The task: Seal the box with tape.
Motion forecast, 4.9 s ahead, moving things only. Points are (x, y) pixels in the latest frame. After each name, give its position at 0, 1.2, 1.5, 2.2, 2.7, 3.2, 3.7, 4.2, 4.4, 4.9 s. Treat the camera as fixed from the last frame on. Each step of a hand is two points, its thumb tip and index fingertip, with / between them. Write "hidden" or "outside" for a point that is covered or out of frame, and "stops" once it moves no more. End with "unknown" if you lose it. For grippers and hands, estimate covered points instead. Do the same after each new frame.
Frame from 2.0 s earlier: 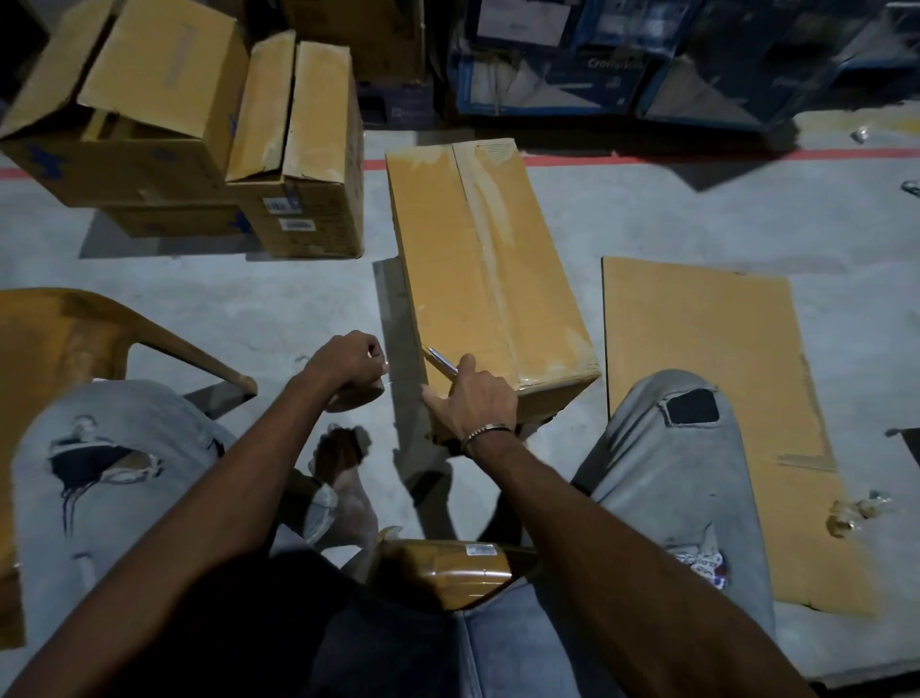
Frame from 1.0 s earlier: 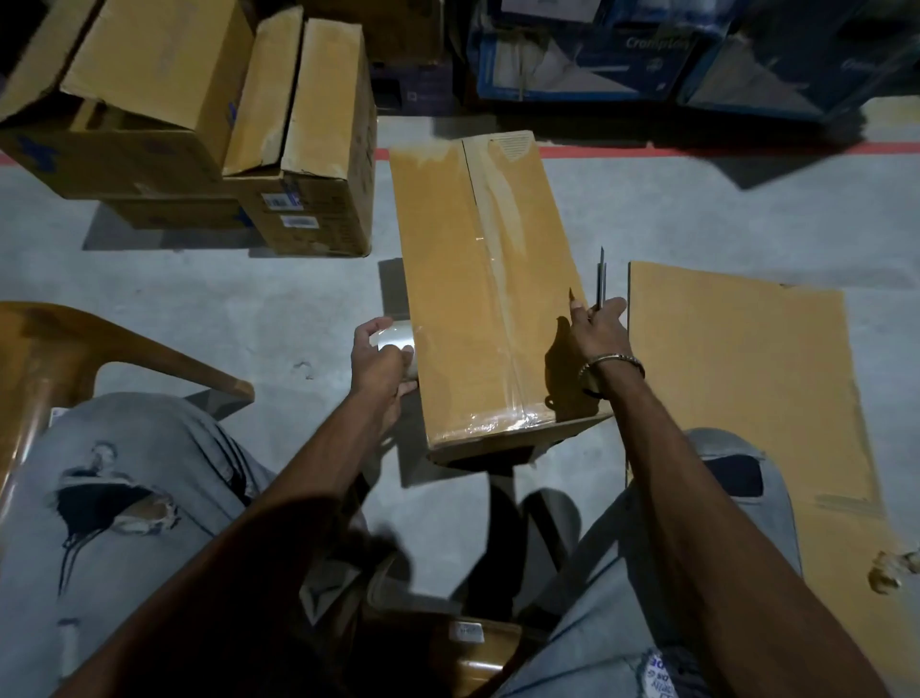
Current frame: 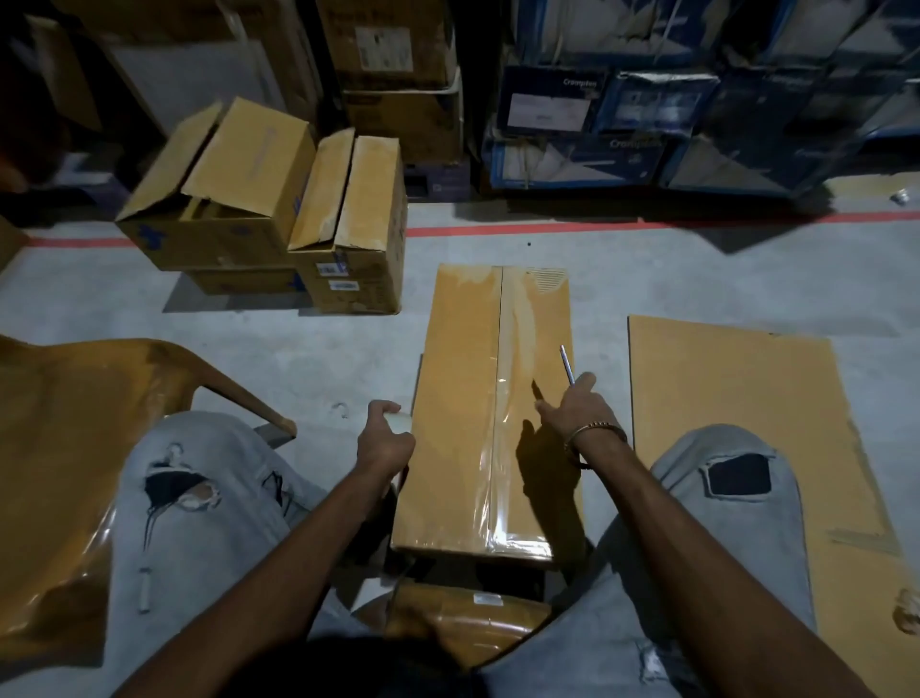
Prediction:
taped brown ceiling fan box: (493, 410) (496, 366) stops
roll of clear tape: (397, 429) (482, 289) (476, 286) (440, 258) (405, 257) (412, 260) (415, 272) stops
metal utility knife: (568, 368) (540, 250) (541, 252) (594, 252) (622, 257) (614, 258) (611, 275) (446, 236) (445, 237) (536, 249)
left hand: (401, 438)/(400, 407) (475, 293)/(498, 262) (476, 292)/(479, 244) (457, 251)/(448, 253) (430, 253)/(410, 254) (440, 256)/(414, 260) (439, 257)/(421, 274) (435, 258)/(417, 275) stops
right hand: (536, 400)/(571, 387) (497, 281)/(526, 268) (497, 279)/(527, 266) (555, 255)/(563, 254) (577, 262)/(590, 267) (576, 272)/(591, 267) (569, 281)/(583, 289) (437, 244)/(449, 249) (442, 241)/(453, 249) (534, 255)/(543, 262)

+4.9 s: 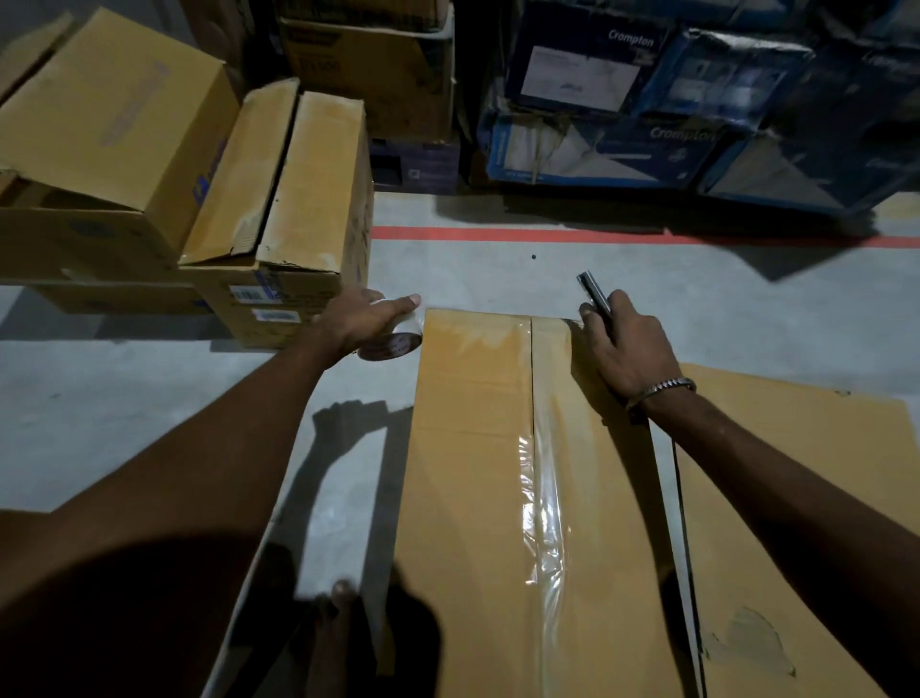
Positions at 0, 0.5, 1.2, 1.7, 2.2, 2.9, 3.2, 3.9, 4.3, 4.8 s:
roll of clear tape: (390, 328) (370, 326) (371, 312) (365, 308) (363, 304) (371, 301) (373, 299) (364, 298) (313, 320) (289, 328)
metal utility knife: (597, 299) (599, 300) (537, 325) (446, 382) (427, 312) (419, 317) (417, 327) (413, 349) (477, 259) (415, 292)
left hand: (420, 297)/(394, 324) (403, 314)/(380, 331) (397, 305)/(398, 306) (393, 298)/(395, 302) (390, 299)/(394, 303) (403, 299)/(396, 301) (404, 302)/(397, 298) (393, 295)/(389, 294) (363, 299)/(352, 308) (346, 303)/(337, 314)
right hand: (592, 309)/(605, 321) (598, 318)/(614, 328) (516, 314)/(507, 336) (423, 381)/(423, 396) (411, 320)/(432, 335) (401, 343)/(413, 331) (396, 340)/(402, 328) (395, 367)/(406, 377) (437, 272)/(459, 289) (418, 310)/(436, 309)

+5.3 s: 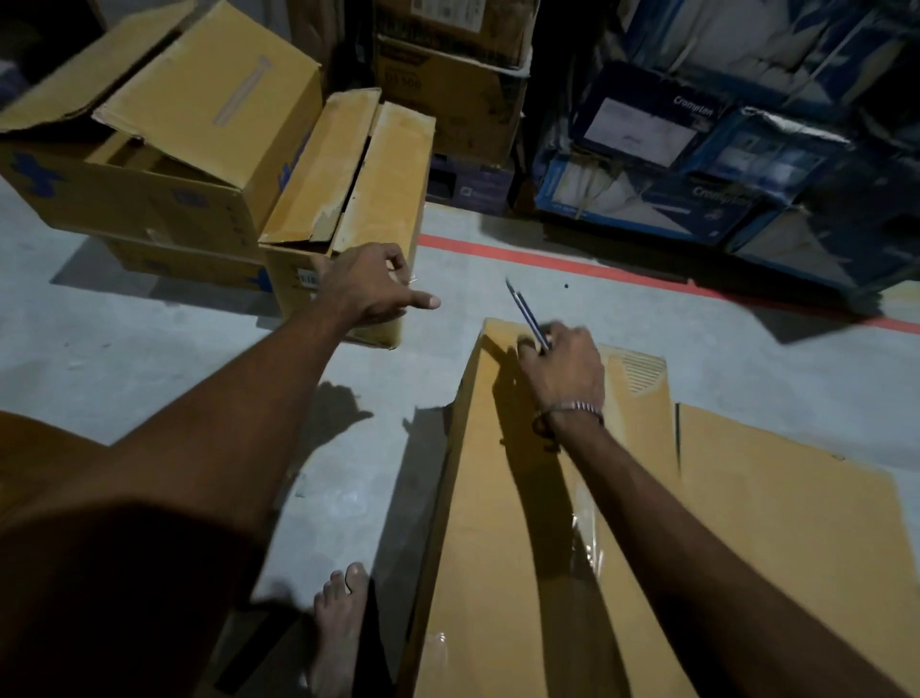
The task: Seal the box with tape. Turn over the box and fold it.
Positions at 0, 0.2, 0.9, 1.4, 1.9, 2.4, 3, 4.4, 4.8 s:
taped brown ceiling fan box: (549, 511) (549, 511) (549, 511) (549, 511) (549, 511) (549, 511) (549, 511) (579, 385) (606, 387)
roll of clear tape: (385, 288) (404, 287) (434, 440) outside outside outside hidden hidden hidden
metal utility knife: (529, 318) (589, 417) (560, 459) outside outside outside stops
left hand: (446, 291)/(402, 285) (450, 307)/(413, 290) (418, 337)/(425, 347) outside outside outside (557, 550)/(519, 479) (634, 461)/(484, 381) (588, 352)/(474, 295)
right hand: (527, 345)/(537, 340) (577, 438)/(581, 440) (571, 509)/(553, 499) outside outside outside/(56, 407) (708, 567)/(706, 537) (680, 522)/(703, 495) (753, 495)/(852, 435)

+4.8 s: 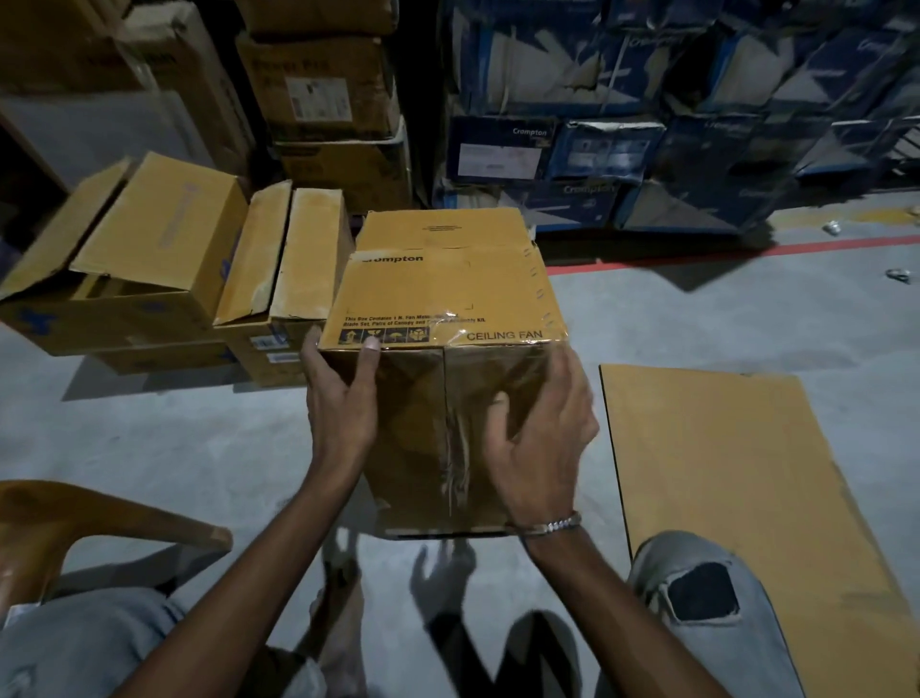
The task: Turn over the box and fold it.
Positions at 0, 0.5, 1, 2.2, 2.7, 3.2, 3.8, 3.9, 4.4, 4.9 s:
taped brown ceiling fan box: (446, 360) (456, 374) (458, 376) (465, 381) (472, 293) (446, 414) (451, 438) stops
left hand: (372, 339)/(314, 324) (387, 360)/(343, 330) (385, 369)/(337, 337) (409, 345)/(388, 351) (404, 373)/(377, 329) (395, 505)/(382, 495) (364, 489)/(344, 474) (390, 479)/(353, 460) (325, 551)/(315, 513) (401, 514)/(344, 464)
right hand: (491, 396)/(537, 347) (497, 353)/(518, 322) (534, 337)/(558, 307) (538, 336)/(550, 326) (542, 366)/(584, 313) (521, 496)/(520, 493) (497, 473)/(526, 450) (510, 480)/(532, 451) (576, 491)/(588, 455) (552, 482)/(552, 450)

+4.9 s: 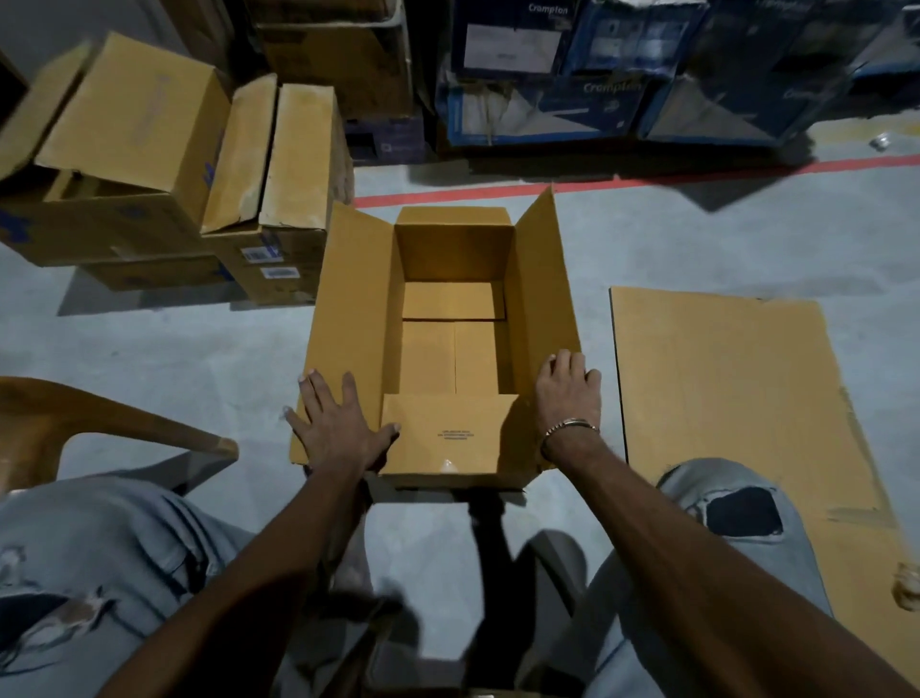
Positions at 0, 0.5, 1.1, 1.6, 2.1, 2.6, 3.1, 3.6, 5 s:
taped brown ceiling fan box: (448, 353) (450, 352) (448, 359) (450, 361) (479, 355) (485, 359) (457, 355) (454, 350) (216, 119)
left hand: (400, 422)/(342, 373) (402, 407)/(338, 343) (401, 407)/(342, 339) (384, 386)/(344, 329) (456, 401)/(422, 340) (457, 476)/(436, 442) (426, 459)/(426, 460) (433, 448)/(376, 433) (140, 155)/(130, 148)
right hand: (555, 393)/(557, 362) (502, 308)/(513, 276) (495, 229)/(519, 209) (506, 302)/(500, 269) (532, 349)/(548, 328) (589, 379)/(603, 391) (482, 441)/(509, 422) (475, 432)/(517, 424) (228, 146)/(271, 121)

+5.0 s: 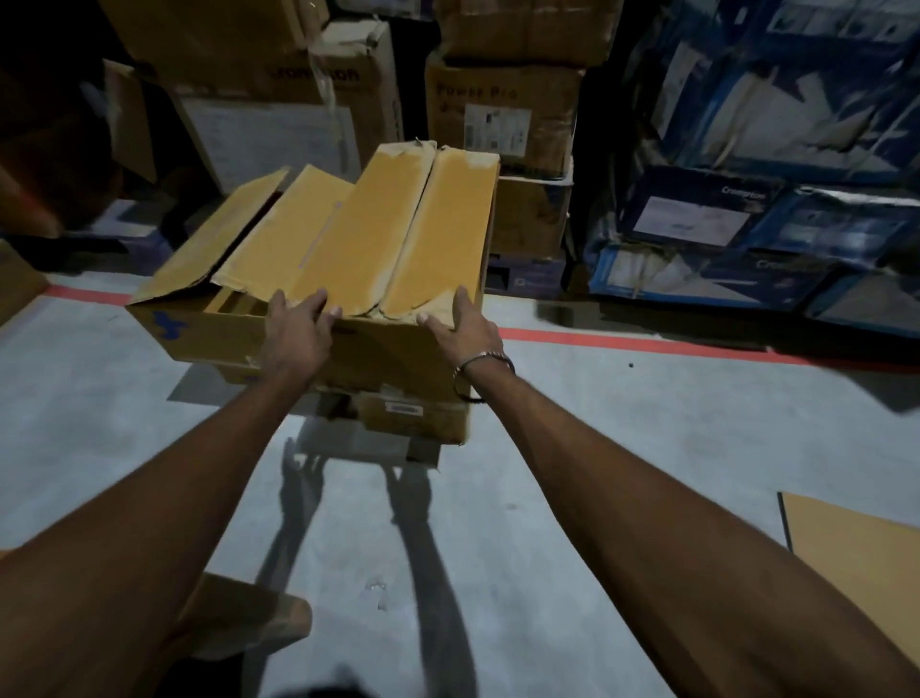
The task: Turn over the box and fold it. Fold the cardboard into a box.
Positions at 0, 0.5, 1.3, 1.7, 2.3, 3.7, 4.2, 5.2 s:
taped brown ceiling fan box: (400, 266) (398, 257) (420, 266) stops
plain collapsible cardboard carton: (860, 561) (860, 561) (860, 561) (860, 561) outside (751, 641) (780, 660) outside
left hand: (332, 307)/(320, 294) (453, 411)/(426, 372) outside outside outside (616, 466)/(580, 468) (606, 475)/(578, 452) (642, 638)/(598, 569)
right hand: (423, 311)/(465, 285) (448, 338)/(476, 319) outside outside outside outside outside outside

